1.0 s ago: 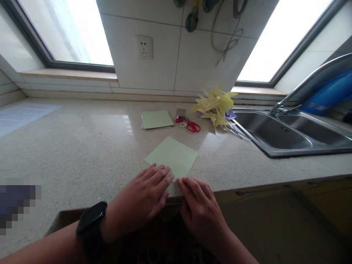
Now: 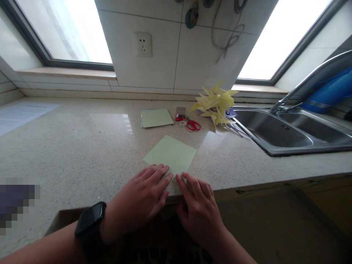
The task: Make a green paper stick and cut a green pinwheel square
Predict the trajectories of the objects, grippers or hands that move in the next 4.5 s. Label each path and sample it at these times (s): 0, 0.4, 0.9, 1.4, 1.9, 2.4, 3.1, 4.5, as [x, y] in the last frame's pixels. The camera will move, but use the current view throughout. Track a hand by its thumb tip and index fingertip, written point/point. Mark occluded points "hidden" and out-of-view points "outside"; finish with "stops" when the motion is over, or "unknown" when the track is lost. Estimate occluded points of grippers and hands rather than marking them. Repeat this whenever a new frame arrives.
light green square paper sheet: [170, 156] [167, 157] [167, 159] [166, 159] [166, 160] [165, 159] [164, 159] [161, 158]
right hand: [184, 197]/[177, 176] [182, 198]/[176, 177] [186, 204]/[176, 188] [187, 204]/[177, 188] [186, 201]/[176, 184] [184, 205]/[177, 187] [181, 202]/[176, 183] [177, 201]/[174, 177]

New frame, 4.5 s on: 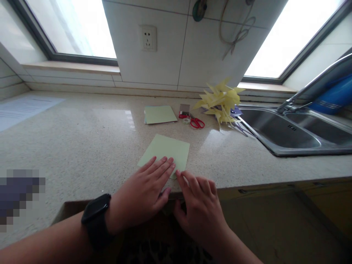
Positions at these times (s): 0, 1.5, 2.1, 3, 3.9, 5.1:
right hand: [179, 197]/[177, 173] [185, 196]/[180, 181] [182, 195]/[179, 174] [172, 193]/[176, 168] [181, 194]/[177, 175] [175, 196]/[174, 169]

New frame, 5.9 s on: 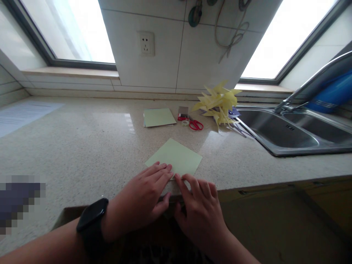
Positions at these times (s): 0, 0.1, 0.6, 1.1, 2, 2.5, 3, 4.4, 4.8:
right hand: [178, 199]/[176, 177] [178, 199]/[177, 175] [178, 200]/[176, 177] [177, 199]/[176, 174] [180, 199]/[176, 186] [182, 200]/[178, 188] [186, 204]/[179, 189] [189, 206]/[182, 191] [186, 205]/[181, 188]

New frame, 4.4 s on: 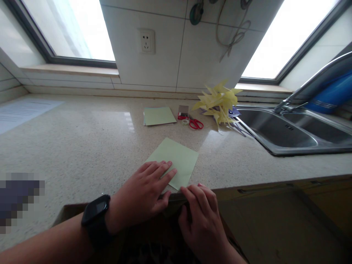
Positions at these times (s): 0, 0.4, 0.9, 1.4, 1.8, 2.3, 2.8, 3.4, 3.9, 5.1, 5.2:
right hand: [188, 204]/[181, 190] [185, 203]/[180, 187] [188, 207]/[182, 193] [188, 210]/[181, 193] [186, 208]/[181, 190] [183, 202]/[179, 182] [181, 202]/[177, 181] [184, 201]/[179, 188] [184, 203]/[180, 190] [179, 197]/[175, 177] [179, 198]/[175, 177]

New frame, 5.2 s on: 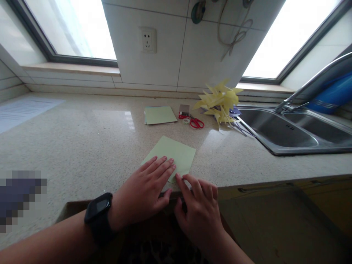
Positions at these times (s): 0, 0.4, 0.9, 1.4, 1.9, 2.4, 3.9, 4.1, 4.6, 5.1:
left hand: [169, 191]/[177, 169] [169, 190]/[177, 168] [169, 190]/[177, 168] [170, 190]/[178, 168] [170, 190]/[177, 168] [170, 190]/[177, 168] [169, 190]/[177, 163] [169, 190]/[176, 164] [170, 182]/[173, 180] [167, 183]/[175, 174]
right hand: [180, 196]/[177, 176] [181, 195]/[177, 178] [182, 196]/[178, 184] [184, 197]/[180, 184] [184, 197]/[180, 187] [184, 196]/[178, 180] [173, 195]/[173, 168] [171, 196]/[172, 167] [175, 195]/[173, 169] [180, 191]/[176, 179]

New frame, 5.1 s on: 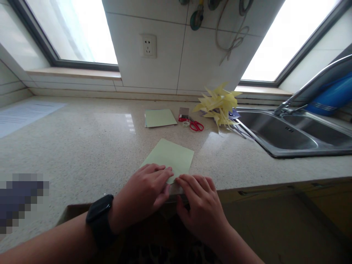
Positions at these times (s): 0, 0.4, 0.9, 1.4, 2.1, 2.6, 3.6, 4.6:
light green square paper sheet: [167, 158] [168, 159] [167, 159] [168, 158] [177, 163] [178, 165] stops
left hand: [167, 185]/[174, 176] [166, 185]/[175, 176] [165, 186]/[175, 174] [167, 188]/[175, 178] [175, 196]/[181, 186] [175, 204]/[179, 186] [176, 209]/[183, 186] [174, 195]/[184, 180]
right hand: [179, 194]/[175, 182] [180, 197]/[176, 183] [175, 198]/[174, 174] [171, 198]/[172, 171] [183, 205]/[182, 185] [187, 201]/[182, 183] [187, 202]/[183, 183] [194, 199]/[185, 178]

